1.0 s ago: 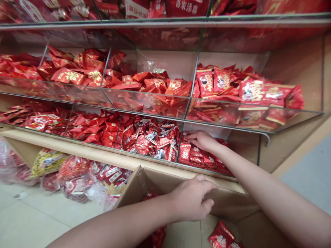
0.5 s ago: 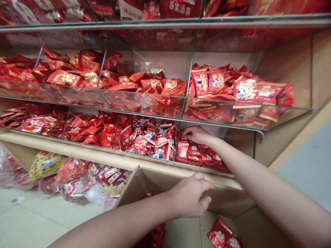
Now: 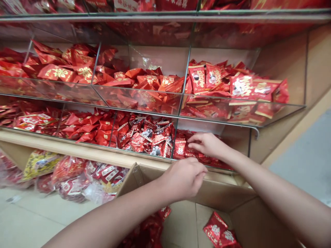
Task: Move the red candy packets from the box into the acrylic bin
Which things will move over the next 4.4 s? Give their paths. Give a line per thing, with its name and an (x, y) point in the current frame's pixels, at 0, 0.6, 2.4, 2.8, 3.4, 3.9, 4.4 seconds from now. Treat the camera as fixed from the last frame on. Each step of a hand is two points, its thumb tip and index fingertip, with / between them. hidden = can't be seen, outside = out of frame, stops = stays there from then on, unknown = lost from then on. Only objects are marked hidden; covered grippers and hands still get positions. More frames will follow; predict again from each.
left hand: (203, 177)/(207, 180) (203, 189)/(204, 191) (191, 156)/(193, 154) (183, 150)/(183, 151) (191, 141)/(188, 136) (192, 138)/(189, 133) (197, 140)/(192, 135)
right hand: (190, 144)/(186, 143) (179, 149)/(178, 145) (191, 154)/(190, 152) (191, 145)/(191, 146) (188, 138)/(189, 136) (201, 136)/(202, 135) (196, 135)/(198, 133)

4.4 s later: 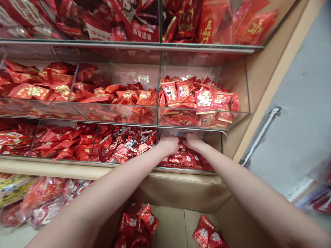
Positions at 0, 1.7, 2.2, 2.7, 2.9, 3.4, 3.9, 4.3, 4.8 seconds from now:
left hand: (180, 146)/(176, 142) (186, 151)/(182, 143) (188, 149)/(186, 142) (186, 149)/(183, 145) (186, 148)/(183, 144) (186, 147)/(184, 143) (184, 148)/(182, 146) stops

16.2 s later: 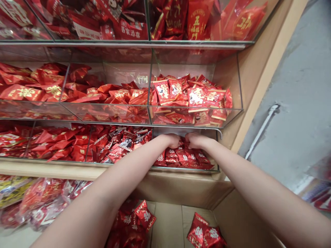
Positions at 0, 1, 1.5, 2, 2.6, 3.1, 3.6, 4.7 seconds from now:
left hand: (181, 146)/(180, 143) (186, 230)/(178, 228) (181, 245)/(180, 236) (178, 144)/(176, 141) (174, 147)/(172, 144) (176, 147)/(175, 143) (177, 148)/(177, 144) (179, 146)/(177, 144)
right hand: (186, 146)/(187, 144) (189, 155)/(189, 156) (178, 146)/(177, 143) (176, 142)/(177, 141) (174, 140)/(175, 139) (174, 140)/(174, 137) (184, 143)/(185, 142) (183, 144)/(183, 142)

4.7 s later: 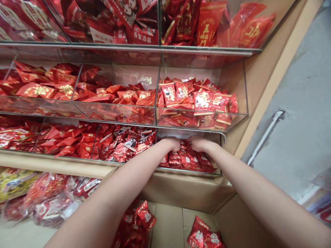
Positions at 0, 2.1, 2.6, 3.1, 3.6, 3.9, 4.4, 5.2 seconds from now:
red candy packet with gold lettering: hidden hidden (183, 199) (182, 210) (188, 208) (187, 203) (185, 206) (178, 201)
left hand: (182, 148)/(180, 145) (174, 238)/(181, 207) (183, 198)/(181, 177) (186, 207)/(184, 185) (185, 203)/(185, 168) (186, 204)/(184, 169) (192, 217)/(194, 206) (184, 190)/(179, 177)
right hand: (187, 146)/(187, 144) outside/(177, 247) (194, 187)/(195, 192) (187, 196)/(186, 204) (196, 188)/(199, 204) (191, 204)/(190, 205) (189, 212)/(191, 218) (185, 213)/(185, 192)

